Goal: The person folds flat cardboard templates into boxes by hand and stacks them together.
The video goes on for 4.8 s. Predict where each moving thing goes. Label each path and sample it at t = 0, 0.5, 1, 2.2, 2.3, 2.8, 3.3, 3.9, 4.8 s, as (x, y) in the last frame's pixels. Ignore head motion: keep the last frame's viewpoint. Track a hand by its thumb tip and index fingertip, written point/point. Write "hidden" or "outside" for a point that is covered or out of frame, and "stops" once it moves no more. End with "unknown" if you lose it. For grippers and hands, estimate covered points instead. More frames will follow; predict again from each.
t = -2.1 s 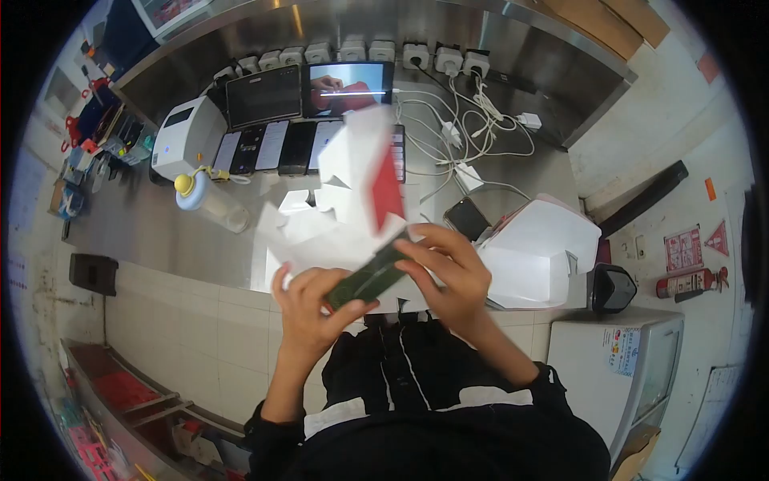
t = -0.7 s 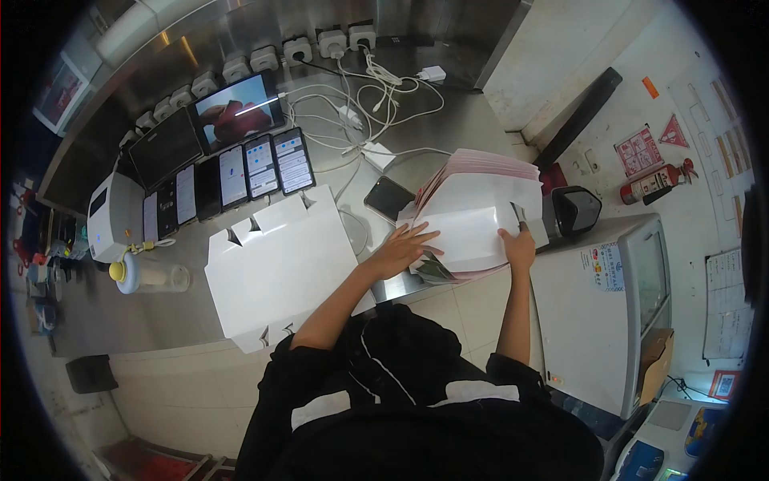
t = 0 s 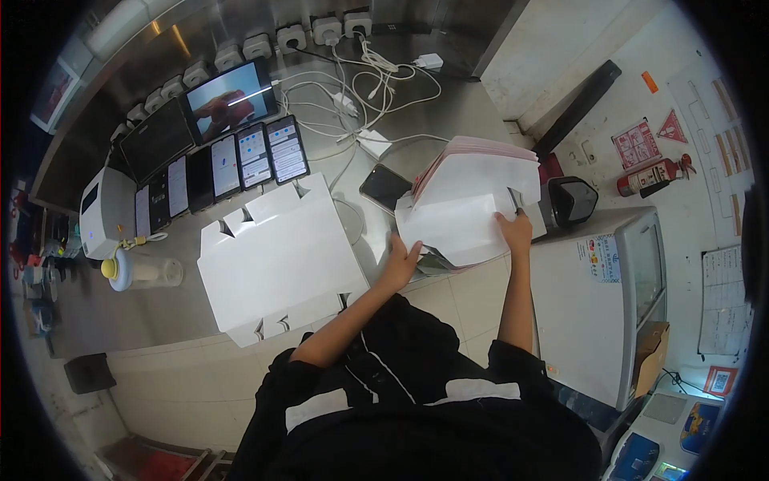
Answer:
red, green and white cardboard box: (466, 212) (467, 213) (467, 212) (450, 221) stops
red, green and white cardboard box: (279, 260) (279, 260) (279, 260) (279, 260) (278, 259) (270, 262) (228, 256) (235, 262) (291, 272)
left hand: (420, 243)/(406, 231) (419, 264)/(417, 258) (411, 241)/(398, 236) (302, 274)/(289, 251) (300, 275)/(291, 251) (257, 248)/(258, 236) (245, 267)/(239, 249) (267, 276)/(264, 256) (215, 299)/(197, 287)
right hand: (496, 217)/(516, 212) (438, 249)/(444, 254) (503, 223)/(512, 221) (269, 214)/(263, 188) (270, 219)/(263, 191) (280, 252)/(266, 249) (302, 252)/(276, 250) (287, 279)/(274, 256) (289, 262)/(297, 251)

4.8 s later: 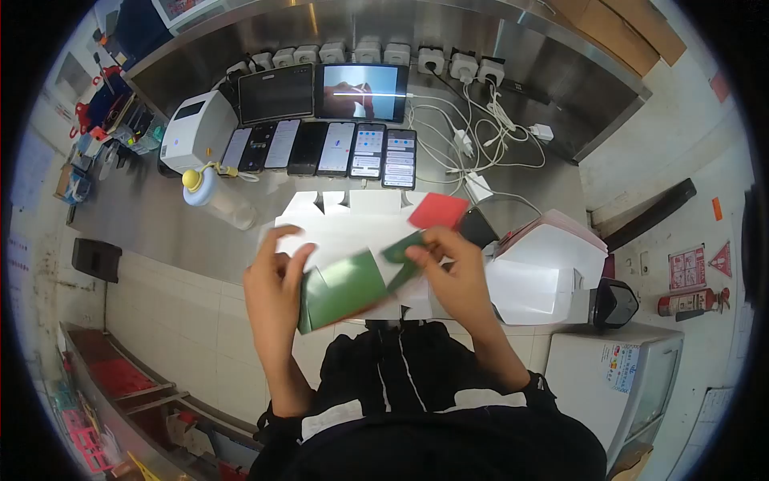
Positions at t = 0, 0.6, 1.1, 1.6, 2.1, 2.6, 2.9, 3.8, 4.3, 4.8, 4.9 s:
red, green and white cardboard box: (373, 267) (381, 220) (351, 207) (567, 253) (547, 278) (533, 277) (535, 273) (534, 280) stops
left hand: (320, 257)/(306, 238) (358, 299)/(372, 288) (362, 286)/(358, 271) (426, 333)/(441, 374) (500, 343)/(523, 318) (487, 307)/(499, 290) (479, 295)/(491, 287) (489, 276)/(488, 263) (489, 289)/(487, 264) (471, 288)/(474, 266) (471, 290)/(474, 270)
right hand: (409, 255)/(417, 249) (414, 258)/(414, 248) (405, 276)/(439, 238) (531, 255)/(544, 252) (568, 288)/(579, 297) (553, 288)/(568, 297) (565, 295)/(582, 300) (496, 332)/(492, 327) (502, 314)/(503, 310) (481, 327)/(484, 312) (488, 315)/(490, 305)

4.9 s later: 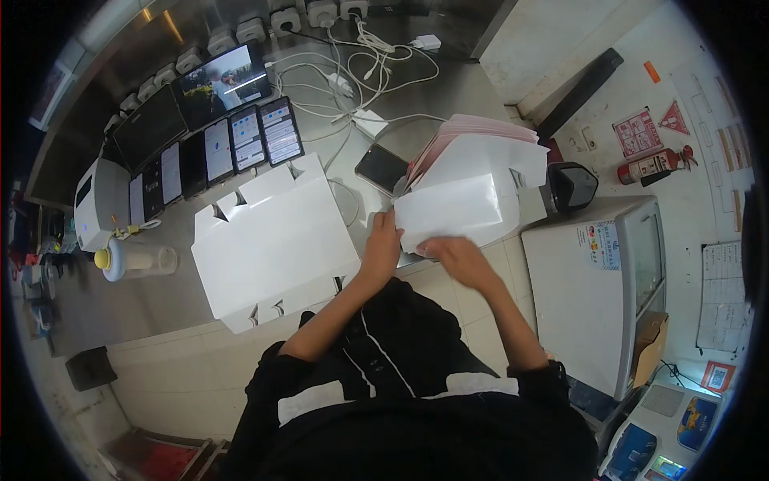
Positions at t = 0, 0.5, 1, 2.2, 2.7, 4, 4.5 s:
left hand: (399, 232)/(393, 210) (397, 225)/(387, 202) (401, 218)/(397, 213) (399, 220)/(391, 218) (410, 231)/(403, 222) (395, 236)/(381, 216) (306, 272)/(285, 249)
right hand: (426, 253)/(425, 241) (415, 212)/(420, 200) (415, 198)/(420, 189) (429, 212)/(439, 195) (509, 200)/(529, 196) (514, 206)/(526, 200) (259, 189)/(258, 165)

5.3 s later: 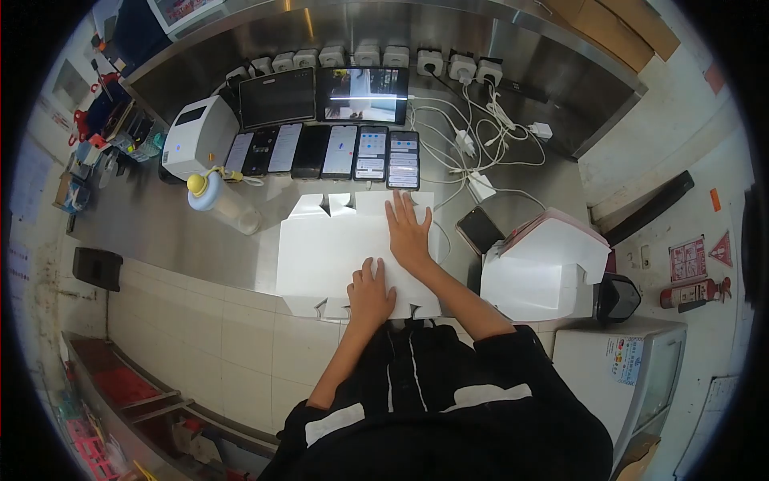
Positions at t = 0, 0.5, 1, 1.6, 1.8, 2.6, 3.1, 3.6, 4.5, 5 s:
red, green and white cardboard box: (354, 254) (354, 254) (353, 257) (348, 238) (360, 245) (456, 273) (440, 250) (404, 234) (551, 274) (559, 277)
left hand: (392, 291)/(379, 260) (394, 293)/(378, 260) (384, 256)/(379, 244) (380, 241)/(378, 228) (397, 256)/(395, 240) (415, 259)/(426, 243) (414, 331)/(435, 321) (406, 326)/(429, 317) (502, 369)/(524, 369) (494, 311)/(505, 287)
right hand: (396, 225)/(390, 199) (397, 221)/(393, 191) (401, 227)/(394, 221) (441, 249)/(433, 232) (444, 269)/(432, 256) (504, 250)/(507, 229) (506, 300)/(516, 292) (456, 276)/(457, 263) (567, 292)/(576, 295) (560, 290)/(576, 289)

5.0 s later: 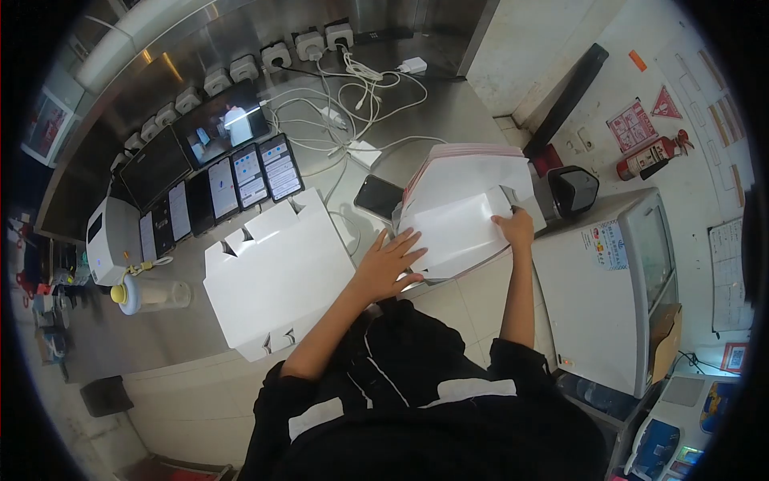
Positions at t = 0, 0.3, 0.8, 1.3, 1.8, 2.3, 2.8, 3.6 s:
red, green and white cardboard box: (466, 219) (454, 218) (373, 258) stops
red, green and white cardboard box: (282, 273) (282, 273) (282, 273) (274, 277) (242, 259) (257, 228) (302, 271) (314, 241)
left hand: (421, 277)/(424, 247) (410, 261)/(417, 244) (285, 269)/(292, 258) (262, 260)/(258, 252) (247, 285)/(242, 262) (241, 313)/(233, 277) (200, 350)/(188, 304) (259, 326)/(211, 320)
right hand: (493, 218)/(513, 209) (502, 216)/(524, 207) (274, 227)/(267, 202) (290, 258)/(276, 255) (300, 277)/(272, 278) (267, 266)/(253, 236) (275, 251)/(268, 211) (324, 214)/(328, 188)

